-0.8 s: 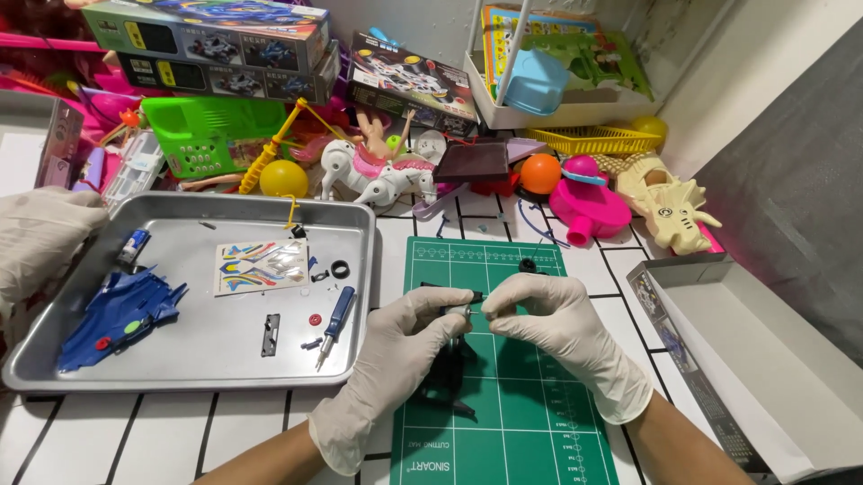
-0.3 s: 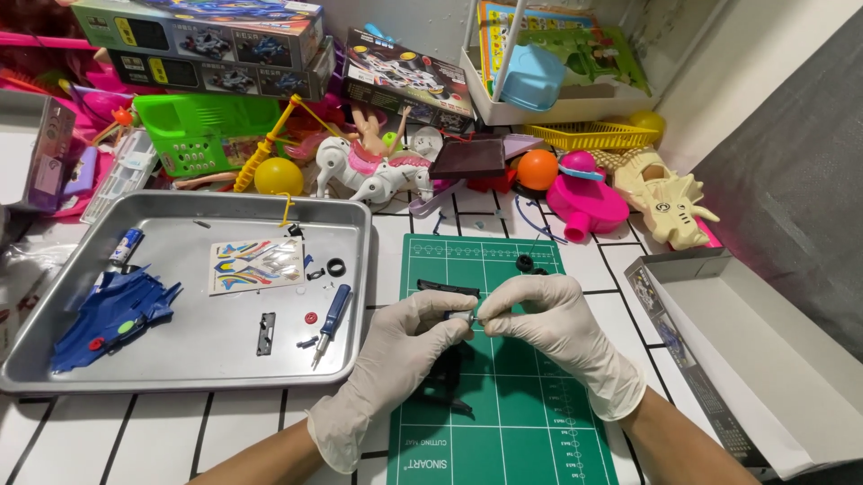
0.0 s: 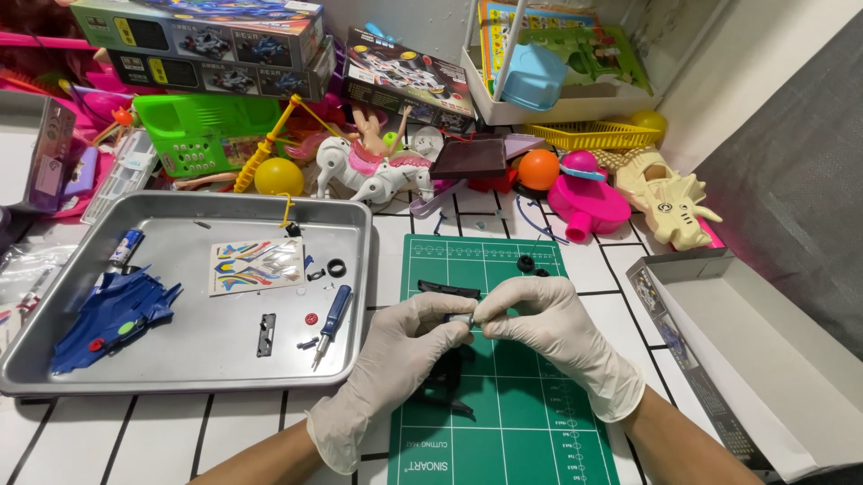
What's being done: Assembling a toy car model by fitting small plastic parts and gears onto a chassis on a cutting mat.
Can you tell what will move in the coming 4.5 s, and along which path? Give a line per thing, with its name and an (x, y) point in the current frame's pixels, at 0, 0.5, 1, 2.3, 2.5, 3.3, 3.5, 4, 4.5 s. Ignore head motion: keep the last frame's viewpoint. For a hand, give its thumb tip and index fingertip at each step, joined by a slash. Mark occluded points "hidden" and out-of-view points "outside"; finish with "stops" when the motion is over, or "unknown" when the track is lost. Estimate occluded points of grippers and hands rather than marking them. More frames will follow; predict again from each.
small metal pin with gear: (467, 319) (477, 340) (472, 346) (472, 348) (474, 350) (471, 351) (469, 351) (467, 351) (471, 343)
left hand: (469, 328)/(477, 306) (475, 350)/(481, 327) (472, 354)/(477, 336) (462, 345)/(468, 332) (467, 352)/(472, 337) (458, 345)/(472, 334) (459, 347)/(470, 335) (458, 346)/(469, 337) (464, 345)/(471, 328)
right hand: (483, 333)/(481, 318) (487, 352)/(489, 338) (481, 362)/(486, 347) (478, 360)/(484, 347) (474, 366)/(485, 354) (472, 363)/(481, 350) (470, 363)/(482, 351) (471, 354)/(480, 355) (474, 355)/(483, 340)

